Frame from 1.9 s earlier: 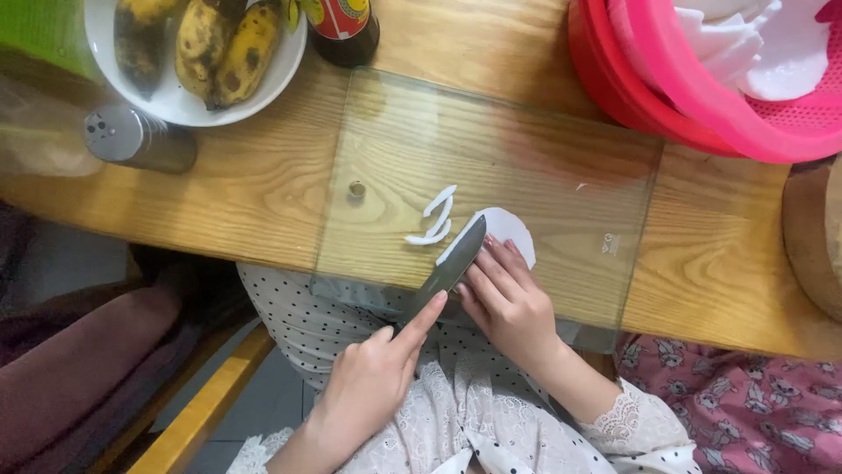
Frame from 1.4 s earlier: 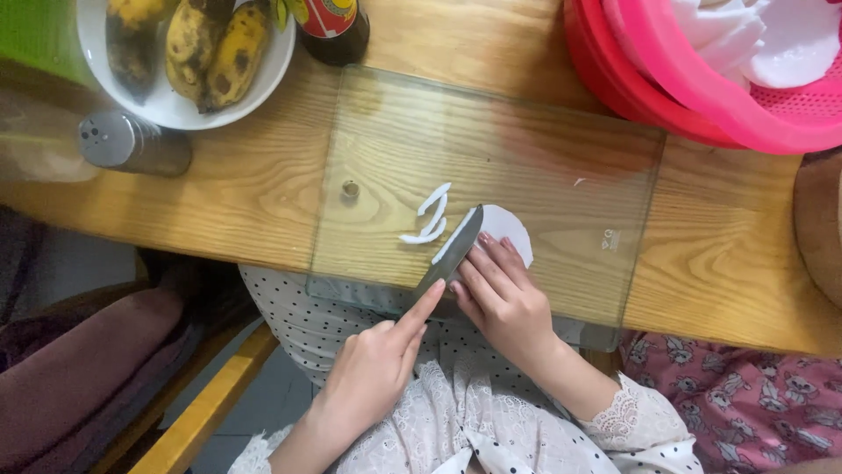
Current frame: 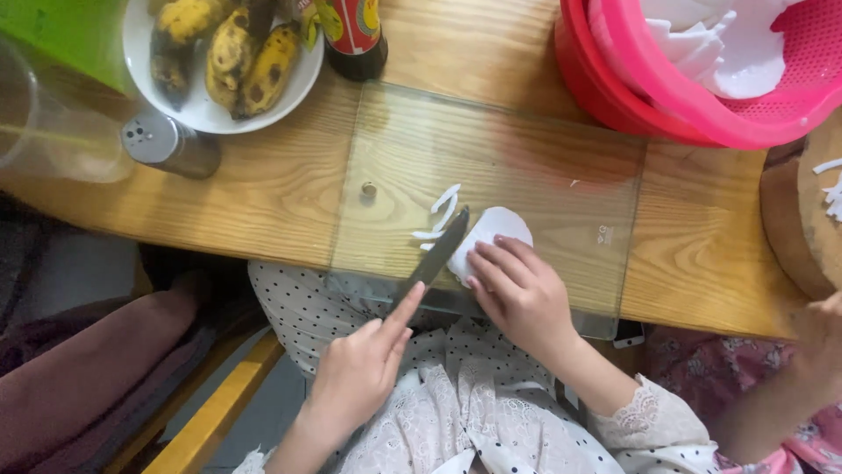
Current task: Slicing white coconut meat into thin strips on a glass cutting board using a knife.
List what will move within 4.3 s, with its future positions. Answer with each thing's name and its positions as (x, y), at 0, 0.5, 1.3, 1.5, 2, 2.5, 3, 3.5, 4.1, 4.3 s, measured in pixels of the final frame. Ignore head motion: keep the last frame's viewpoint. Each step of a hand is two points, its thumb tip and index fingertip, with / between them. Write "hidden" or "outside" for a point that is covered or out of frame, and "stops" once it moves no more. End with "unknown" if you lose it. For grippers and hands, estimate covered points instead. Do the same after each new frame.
kitchen knife with black handle: (428, 267) (447, 283) (461, 256) (466, 247) (439, 277) (422, 277) (455, 285) (454, 282) (465, 266) (470, 258)
flat piece of white coconut meat: (492, 241) (503, 230) (512, 222) (514, 223) (509, 241) (488, 267) (503, 239) (504, 232) (515, 227) (518, 226)
left hand: (409, 333)/(416, 284) (425, 351)/(447, 305) (441, 320)/(463, 276) (451, 307)/(469, 263) (410, 335)/(447, 295) (403, 342)/(417, 294) (431, 353)/(441, 302) (431, 348)/(441, 302) (442, 327)/(454, 281) (450, 321)/(459, 275)
right hand: (472, 277)/(471, 256) (472, 273)/(470, 261) (472, 270)/(472, 258) (474, 270)/(474, 257) (485, 295)/(486, 276) (499, 252)/(491, 221) (476, 281)/(477, 266) stops

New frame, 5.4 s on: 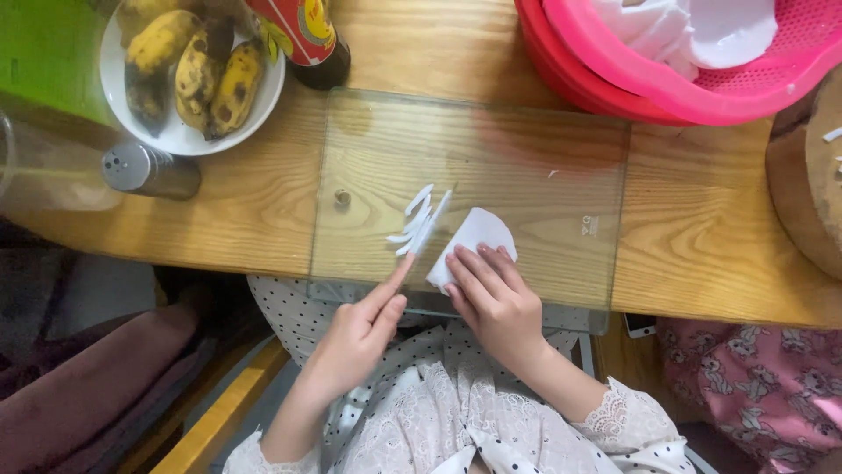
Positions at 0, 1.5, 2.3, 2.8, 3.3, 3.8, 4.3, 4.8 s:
kitchen knife with black handle: (416, 250) (374, 296) (382, 290) (404, 304) (411, 297) (388, 274) (408, 273) (406, 256)
flat piece of white coconut meat: (476, 242) (529, 222) (529, 222) (529, 222) (529, 222) (529, 222) (523, 224) (492, 242)
bunch of short coconut strips: (413, 226) (411, 238) (424, 260) (417, 262) (418, 260) (412, 232) (410, 225) (410, 225)
left hand: (401, 298)/(409, 255) (345, 366)/(357, 321) (353, 367)/(362, 317) (374, 379)/(388, 329) (383, 362)/(399, 310) (351, 347)/(370, 297) (373, 327)/(399, 287) (371, 326)/(387, 285)
right hand: (451, 281)/(450, 260) (421, 250)/(406, 234) (428, 277)/(433, 254) (433, 268)/(439, 264) (438, 265)/(444, 271) (429, 230)/(417, 216) (528, 245)/(532, 220) (473, 287)/(483, 251)

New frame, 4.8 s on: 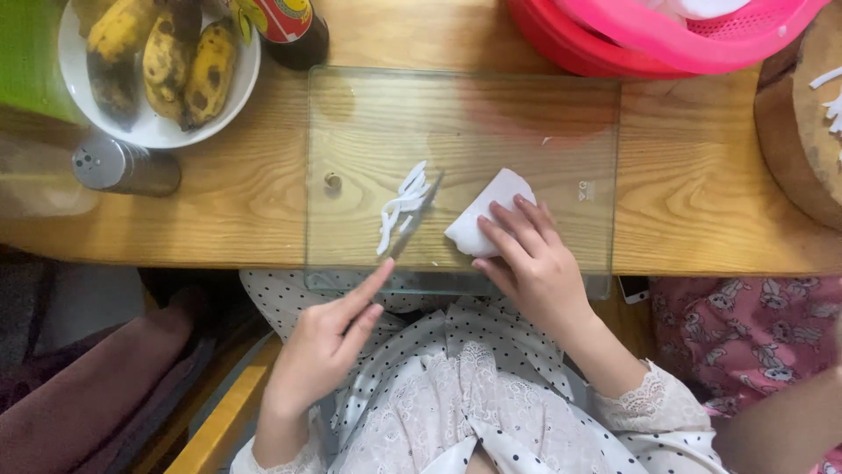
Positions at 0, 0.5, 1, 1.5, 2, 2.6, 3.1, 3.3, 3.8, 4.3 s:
kitchen knife with black handle: (405, 234) (415, 255) (437, 272) (435, 279) (439, 267) (459, 230) (438, 250) (425, 237) (454, 234) (456, 232)
flat piece of white coconut meat: (491, 215) (479, 227) (484, 221) (484, 220) (486, 218) (492, 217) (485, 226) (485, 226) (491, 225) (492, 224)
left hand: (375, 309)/(388, 266) (398, 324)/(409, 276) (413, 340)/(425, 294) (412, 349)/(431, 303) (417, 336)/(437, 290) (437, 294)/(458, 248) (405, 323)/(420, 277) (396, 295)/(410, 250) (421, 294)/(445, 251) (429, 293)/(450, 250)
right hand: (475, 261)/(484, 223) (463, 271)/(450, 245) (459, 275)/(458, 260) (461, 270)/(455, 258) stops

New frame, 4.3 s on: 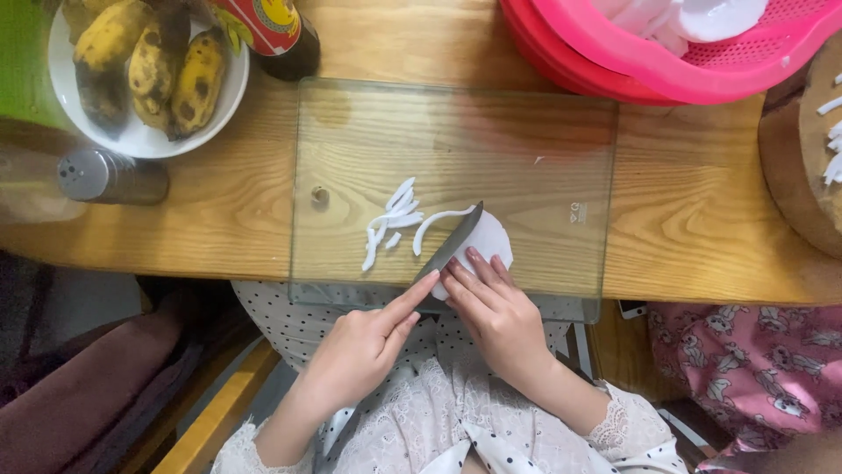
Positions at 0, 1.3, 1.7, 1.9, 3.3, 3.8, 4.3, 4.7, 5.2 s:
kitchen knife with black handle: (442, 255) (422, 300) (435, 278) (444, 262) (422, 234) (454, 257) (454, 255) (442, 253) (430, 303)
left hand: (411, 317)/(435, 272) (391, 371)/(414, 324) (405, 347)/(429, 300) (414, 328)/(438, 282) (399, 310)/(408, 257) (425, 321)/(448, 275) (422, 316)/(447, 269) (410, 320)/(431, 273) (400, 373)/(419, 326)
right hand: (451, 296)/(442, 275) (460, 289)/(450, 293) (462, 291)/(444, 283) (460, 290)/(445, 283) (453, 297)/(445, 279) (454, 297)/(447, 287) stops

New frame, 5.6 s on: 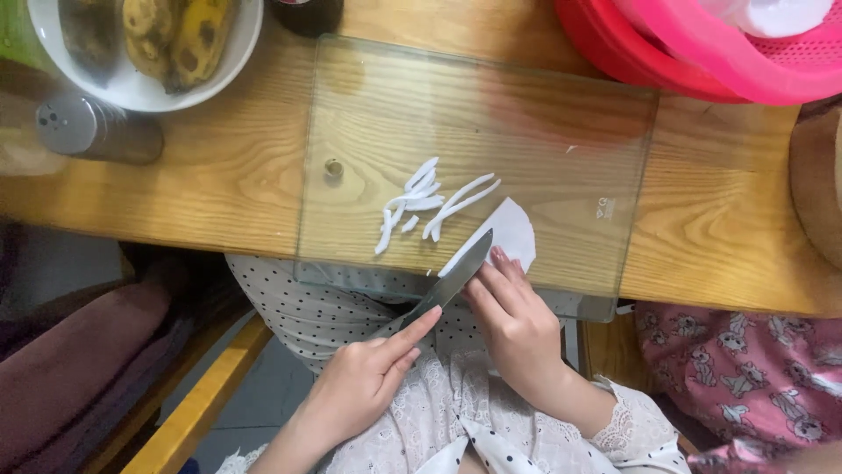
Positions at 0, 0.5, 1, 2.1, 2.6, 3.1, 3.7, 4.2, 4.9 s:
kitchen knife with black handle: (446, 286) (467, 258) (480, 242) (462, 227) (423, 251) (391, 242) (434, 283) (431, 242) (414, 274)
flat piece of white coconut meat: (504, 236) (511, 235) (514, 238) (550, 210) (566, 205) (566, 205) (566, 205) (566, 205) (551, 210)
bunch of long coconut strips: (455, 204) (455, 204) (455, 204) (455, 204) (468, 198) (457, 207) (435, 241) (425, 239) (415, 234)
left hand: (411, 355)/(436, 309) (434, 324)/(461, 279) (448, 301)/(474, 259) (421, 283)/(446, 245) (395, 267)/(421, 222) (359, 253)/(380, 199) (408, 354)/(423, 301) (405, 309)/(422, 255) (367, 336)/(388, 279)
right hand: (471, 288)/(468, 286) (478, 288)/(469, 279) (477, 286)/(472, 272) (513, 251)/(519, 229) (480, 203)/(473, 178) (493, 183)/(484, 183) (482, 237)/(479, 263) (450, 234)/(454, 231) (534, 248)/(539, 223)

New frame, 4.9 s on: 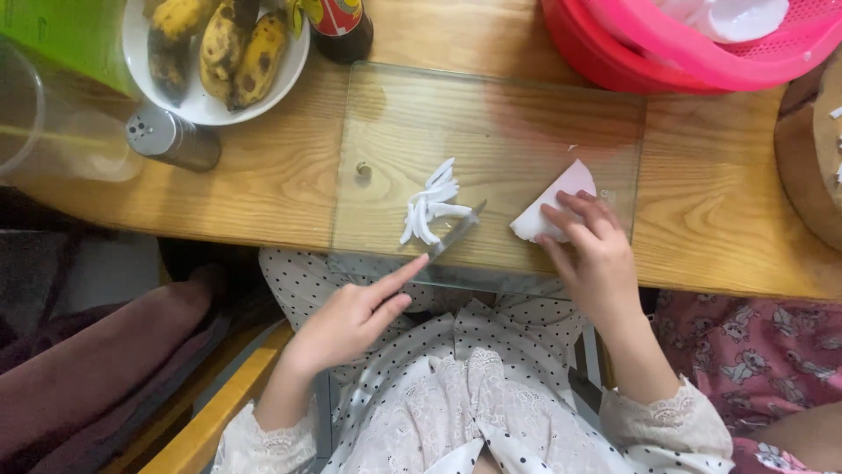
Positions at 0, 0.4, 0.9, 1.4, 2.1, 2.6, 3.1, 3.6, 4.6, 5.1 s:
kitchen knife with black handle: (435, 250) (447, 234) (453, 239) (448, 238) (463, 259) (470, 265) (473, 258) (482, 240) (459, 249) (460, 254)
flat piece of white coconut meat: (555, 203) (548, 207) (512, 227) (536, 215) (524, 232) (521, 232) (524, 235) (528, 237) (489, 234) (503, 222)
left hand: (395, 305)/(413, 257) (409, 294)/(427, 249) (438, 301)/(442, 247) (432, 298)/(435, 247) (448, 324)/(463, 277) (450, 331)/(472, 283) (456, 321)/(478, 276) (473, 296)/(490, 249) (442, 317)/(445, 263) (437, 321)/(448, 270)
right hand: (542, 235)/(545, 210) (537, 256)/(534, 222) (516, 268)/(508, 241) (523, 254)/(506, 224) (497, 237)/(500, 227) (501, 234)/(500, 221) (508, 236)/(503, 229) (503, 235)/(501, 224) (479, 267)/(482, 239) (490, 242)/(517, 204)

